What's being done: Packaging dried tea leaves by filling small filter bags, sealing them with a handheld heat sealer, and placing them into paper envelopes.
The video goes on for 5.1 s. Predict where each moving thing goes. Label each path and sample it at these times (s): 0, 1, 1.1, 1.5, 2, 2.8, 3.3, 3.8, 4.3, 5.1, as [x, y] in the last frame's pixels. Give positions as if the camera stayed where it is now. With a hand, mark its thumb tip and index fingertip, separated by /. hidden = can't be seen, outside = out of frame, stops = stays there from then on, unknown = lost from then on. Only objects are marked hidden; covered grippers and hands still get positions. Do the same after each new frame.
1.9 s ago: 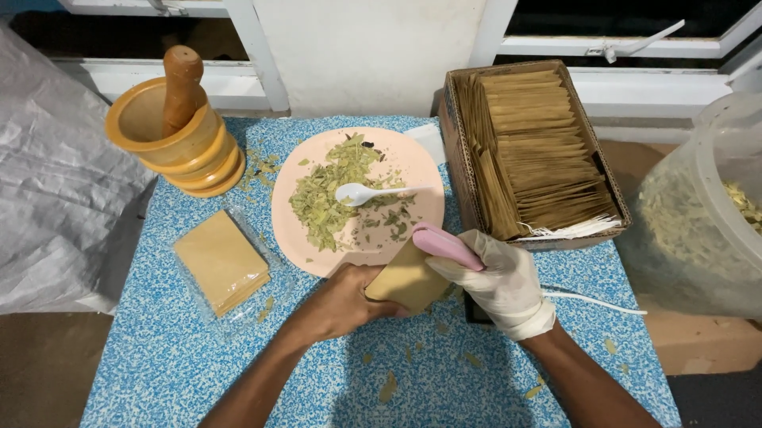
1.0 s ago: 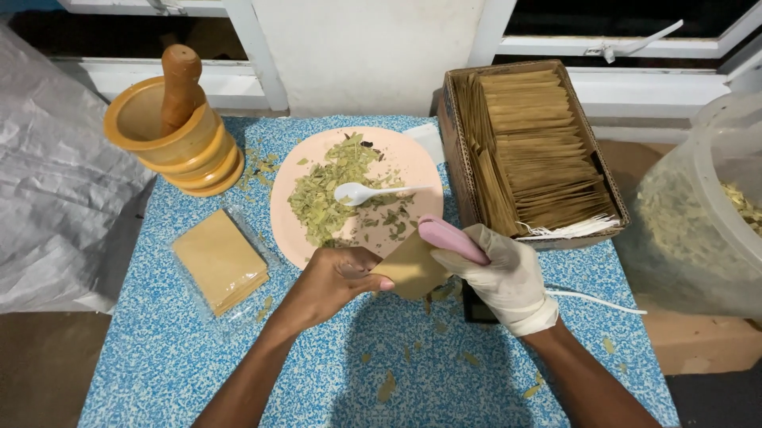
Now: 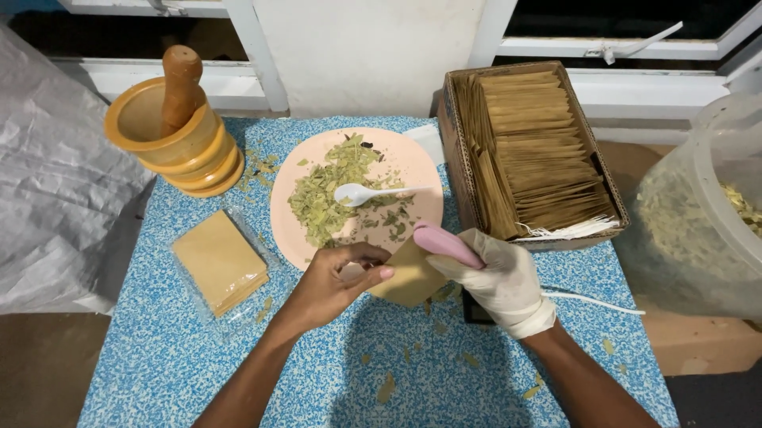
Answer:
pink handheld heat sealer: [452, 248] [437, 263] [436, 262] [434, 265] [433, 265] [432, 265] [438, 262] [444, 255] [447, 249] [438, 255]
brown paper tea bag: [408, 273] [399, 294] [398, 293] [397, 299] [397, 299] [401, 302] [406, 295] [408, 283] [409, 273] [405, 281]
left hand: [385, 274]/[393, 264] [387, 272]/[398, 266] [388, 271]/[398, 266] [386, 268]/[396, 265] [389, 276]/[394, 274] [398, 286]/[402, 289] [404, 303]/[415, 291] [399, 297]/[402, 291] [394, 278]/[388, 284] [389, 262]/[391, 260]
right hand: [431, 258]/[447, 259] [419, 268]/[439, 266] [420, 269]/[438, 265] [421, 272]/[439, 267] [423, 276]/[440, 269] [423, 274]/[443, 269] [419, 269]/[438, 264] [426, 270]/[443, 267] stops

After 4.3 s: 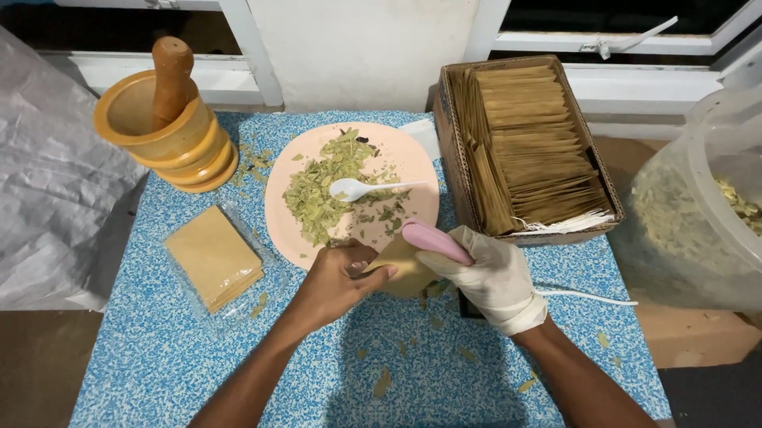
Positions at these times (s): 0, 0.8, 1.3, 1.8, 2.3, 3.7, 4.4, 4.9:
pink handheld heat sealer: [442, 245] [433, 250] [439, 246] [441, 244] [441, 245] [442, 244] [554, 292] [552, 292]
left hand: [388, 274]/[382, 280] [384, 258]/[385, 255] [384, 256]/[388, 245] [382, 258]/[386, 249] [387, 265]/[388, 237] [385, 258]/[390, 252] [378, 251]/[382, 243] [377, 254]/[380, 243]
right hand: [425, 260]/[444, 263] [422, 262]/[437, 262] [418, 264]/[438, 264] [421, 261]/[442, 261] [423, 259]/[443, 261] [421, 259]/[441, 245] [545, 299]/[542, 269] [525, 307]/[572, 280]

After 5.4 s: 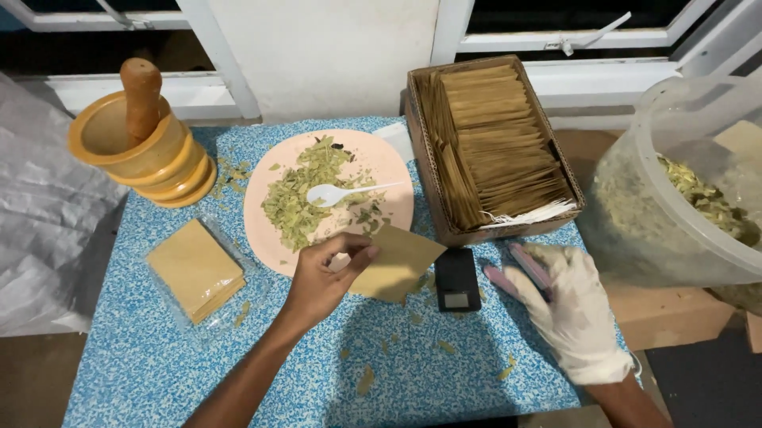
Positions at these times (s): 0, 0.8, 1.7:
pink handheld heat sealer: [526, 279] [491, 271] [491, 271]
brown paper tea bag: [395, 263] [412, 236] [551, 187]
left hand: [371, 254]/[374, 244] [388, 227]/[389, 222] [480, 217]/[477, 191]
right hand: [496, 277]/[515, 243] [467, 227]/[465, 216] [565, 200]/[574, 211]

